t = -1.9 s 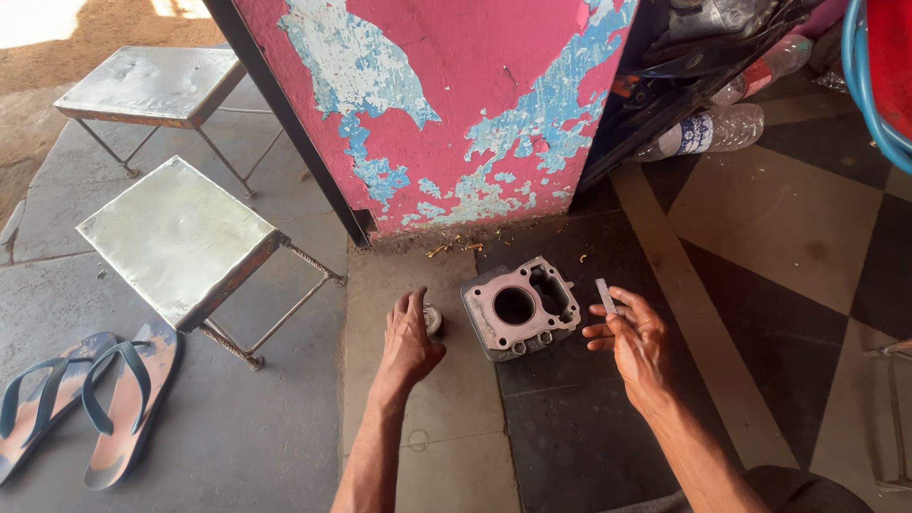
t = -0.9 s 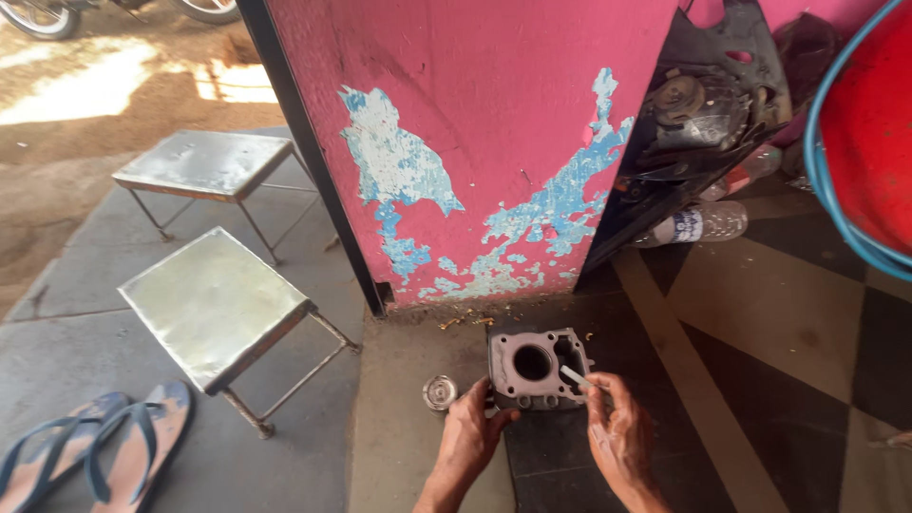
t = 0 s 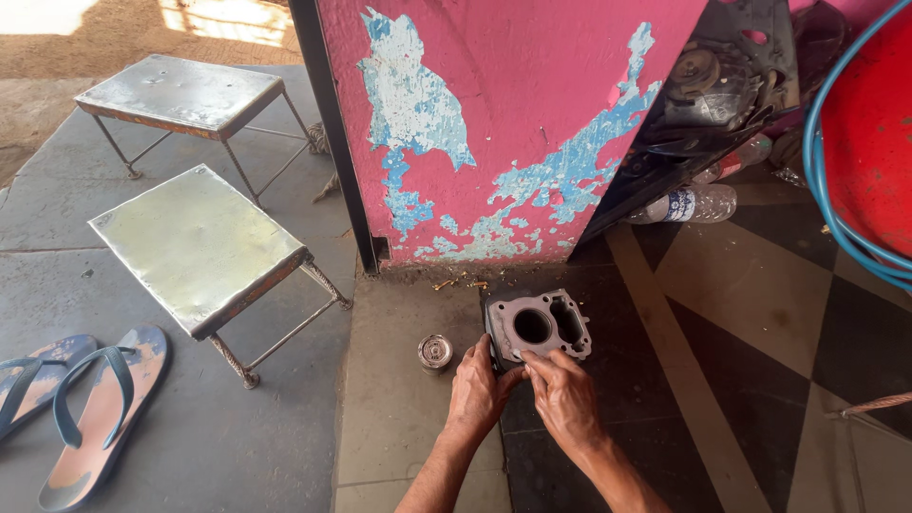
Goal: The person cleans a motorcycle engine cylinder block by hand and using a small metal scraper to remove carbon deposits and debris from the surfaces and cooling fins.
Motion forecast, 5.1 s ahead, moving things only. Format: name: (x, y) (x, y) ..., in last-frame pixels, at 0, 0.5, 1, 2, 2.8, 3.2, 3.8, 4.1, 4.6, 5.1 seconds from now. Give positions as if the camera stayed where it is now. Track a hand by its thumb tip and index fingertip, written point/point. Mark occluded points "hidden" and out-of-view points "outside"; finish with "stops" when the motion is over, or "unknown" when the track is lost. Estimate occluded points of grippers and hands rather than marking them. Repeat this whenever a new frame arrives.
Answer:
small flat metal scraper: (522, 355) (515, 342) (515, 341) (502, 309) (578, 329) (620, 340) (610, 351) (597, 354) (602, 352) (613, 340)
right hand: (528, 368)/(524, 348) (527, 359)/(517, 341) (528, 355)/(517, 338) (521, 330)/(509, 312) (527, 314)/(514, 292) (626, 354)/(620, 334) (615, 362)/(613, 357) (601, 365)/(598, 358) (606, 363)/(597, 353) (617, 354)/(608, 335)

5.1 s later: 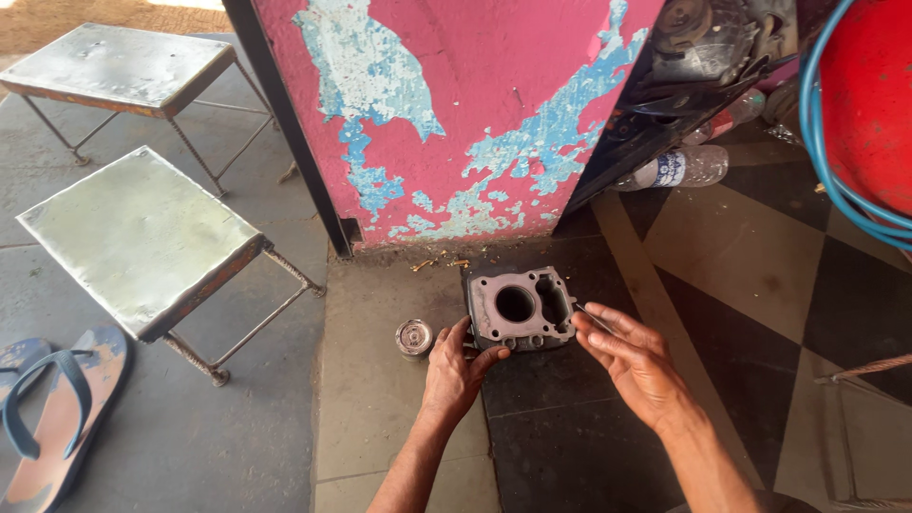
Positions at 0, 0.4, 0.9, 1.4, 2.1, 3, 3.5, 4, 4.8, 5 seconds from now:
small flat metal scraper: (594, 319) (593, 279) (578, 238) (579, 256) (567, 255) (556, 245) (591, 242) (563, 264) (579, 319) (585, 320)
left hand: (507, 349)/(469, 319) (507, 347)/(469, 317) (506, 347)/(467, 316) (507, 346)/(469, 314) (507, 346)/(471, 313) (505, 344)/(468, 314) (515, 342)/(452, 293) (534, 357)/(465, 264) (505, 325)/(464, 296) (507, 330)/(463, 301)
right hand: (598, 334)/(590, 313) (591, 279)/(587, 276) (574, 235)/(591, 220) (571, 256)/(586, 235) (564, 251)/(570, 235) (554, 248)/(548, 224) (588, 240)/(591, 224) (574, 260)/(570, 252) (578, 318)/(575, 308) (581, 324)/(578, 315)

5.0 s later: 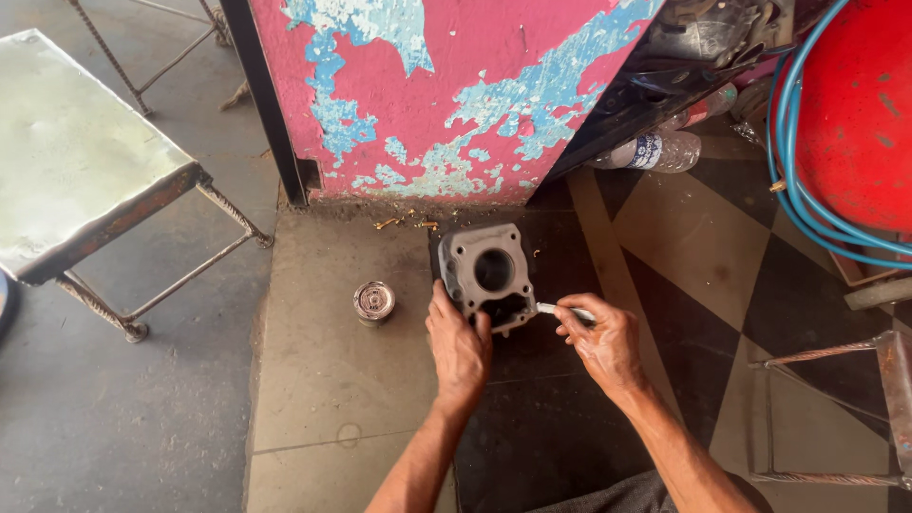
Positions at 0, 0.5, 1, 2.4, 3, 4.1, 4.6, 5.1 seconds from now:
metal engine cylinder block: (489, 278) (492, 281) (493, 282) (491, 282) (493, 282) (497, 290) (484, 298) (496, 297)
small flat metal scraper: (563, 311) (553, 323) (546, 325) (543, 326) (558, 325) (566, 318) stops
left hand: (481, 315)/(436, 280) (486, 321)/(443, 287) (484, 318)/(442, 285) (482, 319)/(442, 285) (488, 313)/(446, 282) (491, 321)/(447, 293) (442, 301)/(431, 308) (453, 299)/(439, 307)
right hand: (559, 314)/(556, 305) (554, 329)/(548, 312) (547, 330)/(537, 316) (545, 328)/(537, 318) (563, 334)/(558, 322) (574, 326)/(570, 317) (582, 325)/(575, 309) (576, 328)/(569, 313)

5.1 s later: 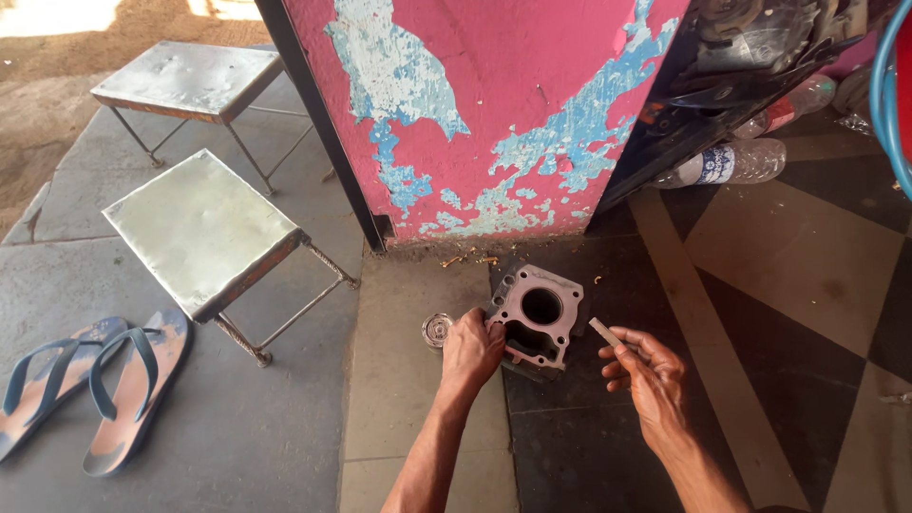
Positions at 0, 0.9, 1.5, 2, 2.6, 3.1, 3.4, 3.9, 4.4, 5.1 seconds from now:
metal engine cylinder block: (536, 318) (530, 313) (529, 310) (524, 308) stops
small flat metal scraper: (608, 336) (580, 331) (558, 323) (603, 309) (581, 303) (567, 284) (573, 285) (551, 263) (555, 257) (542, 267)
left hand: (493, 321)/(485, 328) (495, 325)/(475, 318) (548, 360)/(465, 310) (536, 355)/(460, 303) stops
right hand: (616, 346)/(611, 332) (583, 340)/(579, 324) (568, 332)/(565, 315) (611, 318)/(608, 301) (587, 312)/(582, 297) (577, 301)/(572, 290) (583, 298)/(574, 288) (565, 274)/(560, 264) (562, 268)/(555, 258) (554, 277)/(546, 266)

